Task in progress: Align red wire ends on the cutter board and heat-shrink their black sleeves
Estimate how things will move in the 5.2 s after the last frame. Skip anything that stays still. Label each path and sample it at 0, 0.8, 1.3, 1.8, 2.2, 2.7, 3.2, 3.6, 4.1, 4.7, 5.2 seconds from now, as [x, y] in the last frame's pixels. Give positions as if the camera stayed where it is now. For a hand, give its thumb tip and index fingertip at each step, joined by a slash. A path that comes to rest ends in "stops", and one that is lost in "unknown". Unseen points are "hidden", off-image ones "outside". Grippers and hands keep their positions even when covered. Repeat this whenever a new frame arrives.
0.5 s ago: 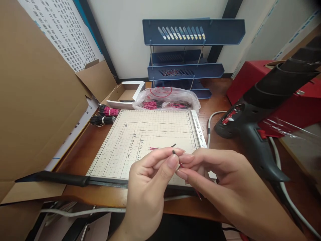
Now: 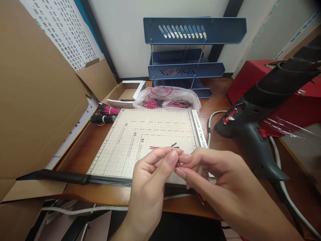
red wire with black sleeve: [188, 171] [190, 141] [169, 156] hidden hidden hidden hidden hidden hidden hidden hidden
small bunch of red wires with black sleeves: [163, 147] [163, 147] [171, 151] [173, 151] [165, 138] hidden hidden hidden hidden hidden hidden
larger bunch of red wires with black sleeves: [179, 104] [179, 104] [179, 104] [179, 104] [179, 104] [179, 104] [194, 98] [195, 98] hidden [202, 154] [203, 162]
left hand: [175, 150]/[180, 151] [180, 160]/[180, 151] [161, 155]/[165, 149] [157, 151]/[161, 158] [155, 136]/[152, 142] [151, 103]/[152, 104] [183, 110]/[182, 110] [183, 107]/[179, 108] [182, 102]/[181, 106] [182, 151]/[188, 143] [181, 157]/[184, 145]
right hand: [174, 173]/[182, 184] [177, 149]/[178, 152] [189, 140]/[190, 141] [196, 134]/[196, 137] [199, 125]/[198, 130] [197, 126]/[197, 133] [195, 127]/[194, 133] [194, 127]/[193, 134] [209, 120]/[204, 120] [203, 139]/[195, 140] [193, 142]/[189, 142]

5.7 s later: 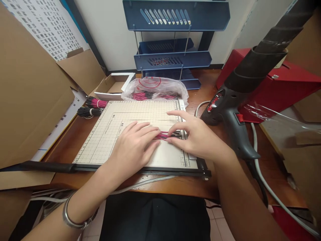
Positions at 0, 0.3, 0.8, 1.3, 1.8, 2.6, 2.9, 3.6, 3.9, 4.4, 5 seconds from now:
left hand: [158, 140]/[162, 135] [158, 140]/[160, 137] [164, 149]/[166, 134] [179, 161]/[174, 137] [176, 158]/[173, 135] [163, 138]/[164, 141] [162, 138]/[162, 140] [165, 140]/[169, 139] [165, 138]/[168, 142] [162, 142]/[166, 152] [162, 140]/[166, 146]
right hand: [170, 137]/[169, 138] [169, 136]/[167, 141] [181, 135]/[179, 140] [183, 130]/[181, 133] [181, 135]/[180, 138] [177, 139]/[171, 137] [174, 139]/[169, 141] [173, 140]/[164, 142] [171, 138]/[168, 142] [171, 140]/[172, 147] [173, 139]/[173, 145]

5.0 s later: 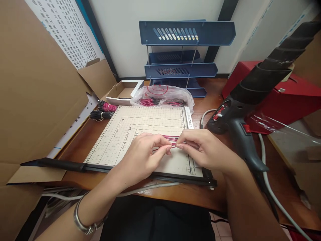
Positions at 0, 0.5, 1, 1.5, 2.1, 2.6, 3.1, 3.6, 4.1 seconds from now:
left hand: [169, 146]/[173, 152] [162, 154]/[165, 154] [162, 155]/[166, 150] [163, 154]/[168, 148] [175, 148]/[179, 146] [172, 146]/[173, 146] [171, 146]/[174, 147] [172, 148]/[175, 149] [173, 146]/[175, 150]
right hand: [179, 146]/[179, 152] [179, 151]/[177, 156] [183, 149]/[181, 154] [190, 143]/[186, 146] [188, 143]/[186, 147] [182, 142]/[180, 144] [181, 145]/[175, 146] [179, 147]/[180, 149] [185, 145]/[187, 150]

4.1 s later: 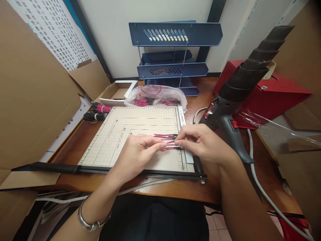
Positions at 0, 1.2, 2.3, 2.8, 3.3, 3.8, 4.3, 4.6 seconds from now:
left hand: [165, 144]/[167, 148] [157, 145]/[157, 148] [164, 137]/[164, 139] [165, 138]/[166, 140] [164, 142]/[166, 146] [161, 142]/[161, 149] [163, 141]/[164, 146] [162, 139]/[163, 143]
right hand: [176, 142]/[178, 147] [177, 144]/[177, 146] [174, 135]/[170, 136] [172, 136]/[168, 139] [172, 144]/[171, 148] [170, 144]/[170, 149] [170, 145]/[167, 145] [174, 141]/[172, 142]

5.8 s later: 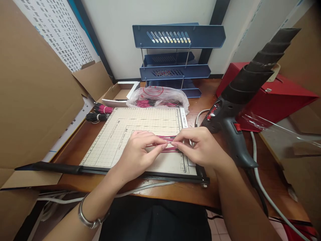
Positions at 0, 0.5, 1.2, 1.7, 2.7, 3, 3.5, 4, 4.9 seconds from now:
left hand: [166, 146]/[168, 147] [166, 144]/[169, 145] [164, 143]/[167, 143] [164, 141]/[167, 142] [168, 139]/[171, 139] [169, 140]/[172, 139] [168, 141]/[171, 142] [167, 143]/[171, 141] [159, 143]/[163, 141]
right hand: [174, 143]/[175, 148] [174, 144]/[171, 144] [181, 142]/[177, 143] [183, 139]/[181, 141] [176, 139]/[173, 138] [177, 138]/[175, 141] [176, 140]/[176, 144] [176, 139]/[176, 143] [184, 144]/[183, 146]

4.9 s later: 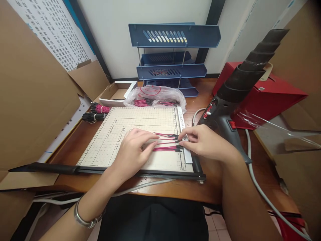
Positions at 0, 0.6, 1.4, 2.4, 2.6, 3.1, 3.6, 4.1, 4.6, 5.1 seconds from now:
left hand: [156, 142]/[160, 140] [167, 138]/[167, 143] [165, 138]/[166, 139] [163, 136]/[164, 138] [164, 136]/[165, 138] [160, 142]/[160, 145] [165, 135]/[165, 137] [164, 135]/[162, 138] [166, 133]/[166, 137] [166, 133]/[166, 135]
right hand: [181, 142]/[180, 144] [181, 136]/[180, 139] [176, 136]/[176, 138] [172, 136]/[170, 137] [172, 135]/[171, 138] [173, 137]/[173, 141] [178, 133]/[175, 134] [176, 135]/[172, 138] [174, 133]/[175, 135] [175, 131]/[176, 135]

